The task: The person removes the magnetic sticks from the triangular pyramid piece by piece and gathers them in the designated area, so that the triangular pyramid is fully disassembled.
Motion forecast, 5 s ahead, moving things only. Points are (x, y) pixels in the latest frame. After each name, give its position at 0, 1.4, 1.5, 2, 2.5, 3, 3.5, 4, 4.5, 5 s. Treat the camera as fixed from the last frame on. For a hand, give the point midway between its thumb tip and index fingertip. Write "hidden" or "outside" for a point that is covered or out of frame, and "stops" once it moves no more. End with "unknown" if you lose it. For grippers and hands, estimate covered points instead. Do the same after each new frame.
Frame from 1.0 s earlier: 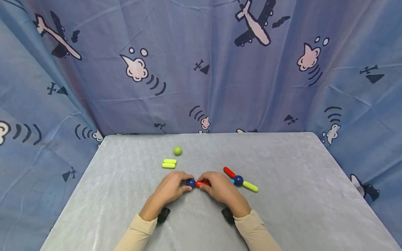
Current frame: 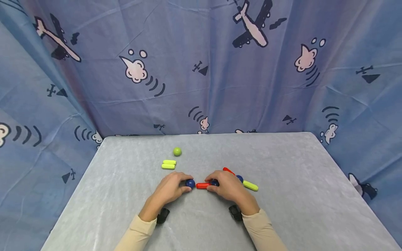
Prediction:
dark blue magnetic ball: (190, 184) (169, 167) (167, 162) (167, 154) stops
left hand: (199, 184) (177, 165) (175, 161) (176, 153) (176, 153) (176, 152) (199, 168) (213, 185) stops

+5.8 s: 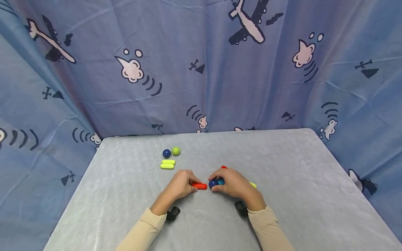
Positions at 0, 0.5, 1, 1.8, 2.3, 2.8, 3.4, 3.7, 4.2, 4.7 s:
red magnetic stick: (200, 186) (195, 186) (181, 179) (164, 173) stops
dark blue magnetic ball: (213, 184) (213, 184) (214, 184) (213, 184) (213, 184) (214, 184) (214, 185) (214, 185) (208, 186) (196, 188)
light blue magnetic stick: (221, 182) (222, 182) (221, 182) (221, 183) (222, 183) (221, 182) (224, 182) (226, 182) (221, 184) (208, 187)
dark blue magnetic ball: hidden hidden hidden hidden hidden hidden (233, 179) (237, 179) (233, 182) (219, 185)
red magnetic stick: (224, 167) (224, 167) (224, 167) (224, 167) (224, 167) (224, 167) (225, 169) (227, 171) (223, 174) (212, 176)
neon yellow magnetic stick: (253, 185) (253, 185) (253, 185) (253, 185) (253, 185) (253, 185) (247, 182) (244, 180) (240, 184) hidden
left hand: (206, 186) (201, 187) (187, 180) (171, 173) (170, 171) (170, 170) (180, 169) (205, 179) (216, 187) (204, 188)
right hand: (217, 185) (217, 185) (217, 185) (217, 185) (217, 186) (217, 186) (229, 182) (238, 182) (233, 184) (220, 188)

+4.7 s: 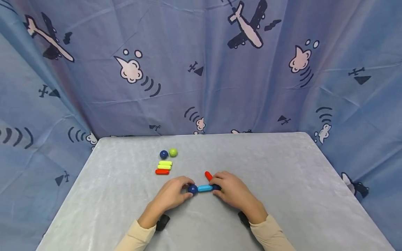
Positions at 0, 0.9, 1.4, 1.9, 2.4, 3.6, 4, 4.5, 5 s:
dark blue magnetic ball: (193, 189) (192, 188) (192, 189) (191, 189) (182, 182) (153, 158) stops
left hand: (201, 190) (201, 189) (201, 189) (200, 190) (190, 182) (161, 157) (162, 154) (161, 153) (170, 157)

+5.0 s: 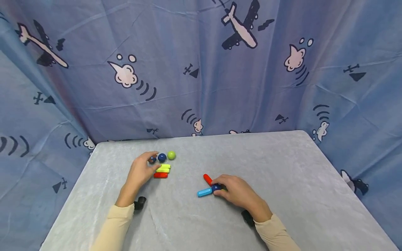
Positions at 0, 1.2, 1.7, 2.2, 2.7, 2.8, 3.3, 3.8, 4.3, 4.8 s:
light blue magnetic stick: (205, 192) (204, 192) (202, 193) (192, 192) (179, 186) (176, 186) (164, 183) (161, 183) (159, 182) (159, 180)
left hand: (168, 160) (213, 193) (210, 194) (200, 193) (186, 187) (184, 186) (170, 182) (165, 183) (163, 181) (163, 180)

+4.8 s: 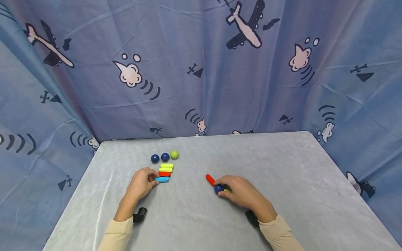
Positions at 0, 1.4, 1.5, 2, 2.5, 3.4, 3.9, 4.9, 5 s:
dark blue magnetic ball: (219, 189) (213, 193) stops
red magnetic stick: (211, 180) (202, 193) (201, 193) (200, 196) (200, 196) (199, 197) (185, 192) (159, 186) (159, 185)
left hand: (166, 179) (208, 194) (207, 194) (206, 196) (207, 196) (206, 197) (193, 193) (166, 185) (167, 185)
right hand: (223, 189) (218, 192) (217, 193) stops

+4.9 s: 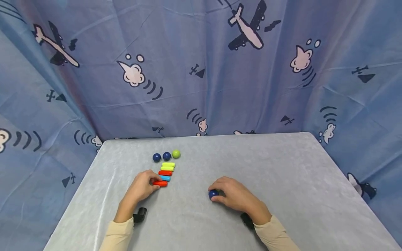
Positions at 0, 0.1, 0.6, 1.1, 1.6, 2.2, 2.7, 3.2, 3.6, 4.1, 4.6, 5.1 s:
neon yellow magnetic stick: hidden hidden hidden hidden hidden (209, 183) (209, 183) (206, 186) (203, 191) (201, 193) stops
left hand: (168, 184) (168, 184) (166, 182) (167, 182) (168, 182) (166, 180) (189, 180) (208, 183) (208, 190) (206, 194) stops

